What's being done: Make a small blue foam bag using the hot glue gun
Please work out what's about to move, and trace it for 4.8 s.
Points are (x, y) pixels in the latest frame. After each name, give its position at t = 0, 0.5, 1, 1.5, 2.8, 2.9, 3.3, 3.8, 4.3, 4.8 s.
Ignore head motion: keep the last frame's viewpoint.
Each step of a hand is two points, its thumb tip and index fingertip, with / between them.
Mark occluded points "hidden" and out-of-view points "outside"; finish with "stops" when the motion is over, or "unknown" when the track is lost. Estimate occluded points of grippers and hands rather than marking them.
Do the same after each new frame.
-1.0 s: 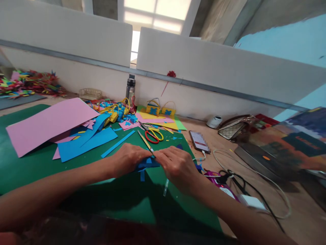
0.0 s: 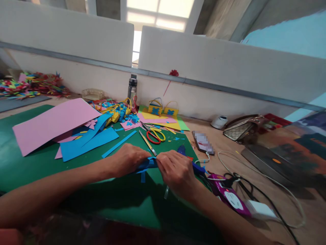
left hand: (146, 157)/(147, 162) (147, 159)/(146, 164) (147, 160)/(145, 165) (146, 160)/(148, 162) (147, 169)/(148, 172) (148, 169)/(148, 172) (146, 166)/(149, 172) (147, 168)/(149, 173) (149, 164)/(150, 163) (144, 150)/(149, 147)
right hand: (158, 158)/(157, 164) (157, 160)/(155, 165) (159, 163)/(152, 164) (159, 164)/(152, 163) (157, 163)/(154, 170) (156, 163)/(154, 170) (158, 164)/(154, 168) (156, 165)/(155, 170) (157, 165)/(156, 170) (161, 173)/(155, 165)

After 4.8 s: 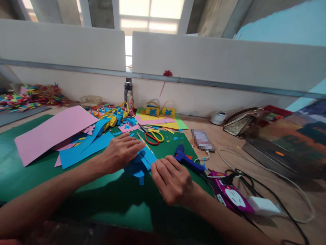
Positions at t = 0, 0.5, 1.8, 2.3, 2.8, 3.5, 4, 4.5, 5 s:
blue foam bag: (142, 162) (144, 157) (144, 170) (146, 169) (147, 171) (139, 146) (144, 146) (154, 140) (151, 144)
left hand: (139, 151)/(144, 148) (134, 140)/(135, 138) (148, 167)/(154, 167) unknown
right hand: (156, 173)/(151, 166) (161, 182)/(153, 174) (155, 170)/(152, 169) (156, 164)/(154, 169) (157, 167)/(153, 169) (152, 163)/(155, 173) (156, 159)/(160, 165) (165, 153)/(170, 162) (157, 157)/(161, 168)

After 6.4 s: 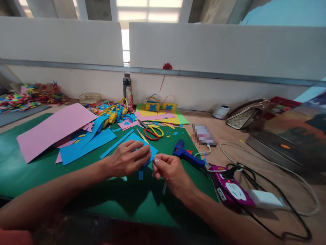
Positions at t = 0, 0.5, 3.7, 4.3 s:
blue foam bag: (142, 150) (144, 166) (144, 172) (143, 167)

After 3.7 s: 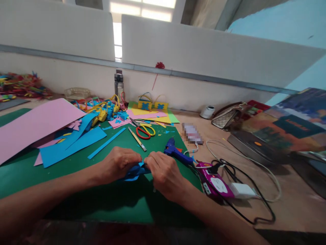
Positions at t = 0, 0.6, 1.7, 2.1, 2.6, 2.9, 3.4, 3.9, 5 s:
blue foam bag: (135, 171) (135, 166) (137, 167) (136, 167) (125, 159) (127, 157) (122, 156) (123, 156) (123, 160)
blue hot glue gun: (176, 152) (176, 152) (176, 152) (176, 152) (176, 152) (168, 149) (160, 133) (139, 140) (143, 142)
right hand: (148, 161)/(146, 168) (147, 157)/(144, 161) (147, 154)/(146, 161) (145, 157)/(143, 162) (180, 147)/(178, 145) (180, 155)/(174, 143) (173, 143)/(174, 144) (159, 159)/(154, 144) (160, 161)/(154, 143)

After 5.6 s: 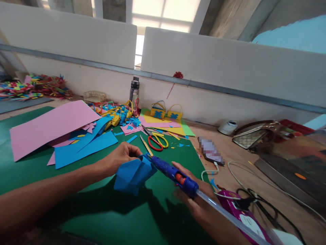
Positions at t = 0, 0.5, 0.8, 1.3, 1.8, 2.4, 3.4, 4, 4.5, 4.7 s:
blue foam bag: (134, 174) (134, 174) (134, 174) (135, 174) (135, 176) (141, 182) (145, 187) stops
blue hot glue gun: (175, 176) (177, 176) (177, 177) (179, 175) (191, 163) (184, 167) (193, 178) stops
left hand: (147, 162)/(143, 164) (146, 162)/(144, 163) (145, 162)/(144, 163) (145, 162)/(144, 164) (144, 163)/(143, 164) (144, 169)/(151, 174) (145, 174)/(150, 179) (146, 178)/(151, 181) (145, 181)/(152, 183) (144, 181)/(152, 182)
right hand: (177, 186)/(170, 161) (179, 187)/(172, 161) (178, 187)/(172, 161) (179, 185)/(172, 160) (188, 166)/(188, 147) (196, 176)/(187, 162) (157, 180)/(155, 183) (164, 184)/(154, 182) (166, 195)/(155, 185) (166, 197)/(155, 184)

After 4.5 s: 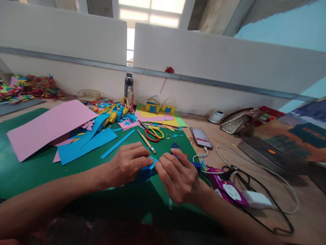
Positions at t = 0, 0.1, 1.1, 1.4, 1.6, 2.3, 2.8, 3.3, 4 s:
blue foam bag: (148, 170) (147, 169) (150, 167) (150, 168) (151, 167) (150, 169) (145, 153) (147, 149) (151, 144)
left hand: (147, 163)/(153, 165) (146, 162)/(152, 164) (147, 165)/(152, 164) (148, 166)/(153, 167) (149, 166)/(153, 166) (150, 168)/(153, 167) (145, 159)/(151, 158) (146, 160)/(153, 161) (150, 146)/(145, 148)
right hand: (164, 172)/(155, 166) (164, 173)/(155, 165) (164, 169)/(157, 161) (162, 170)/(156, 162) (162, 169)/(156, 162) (160, 175)/(154, 169) (166, 158)/(162, 159) (157, 155)/(158, 151) (159, 152)/(161, 147)

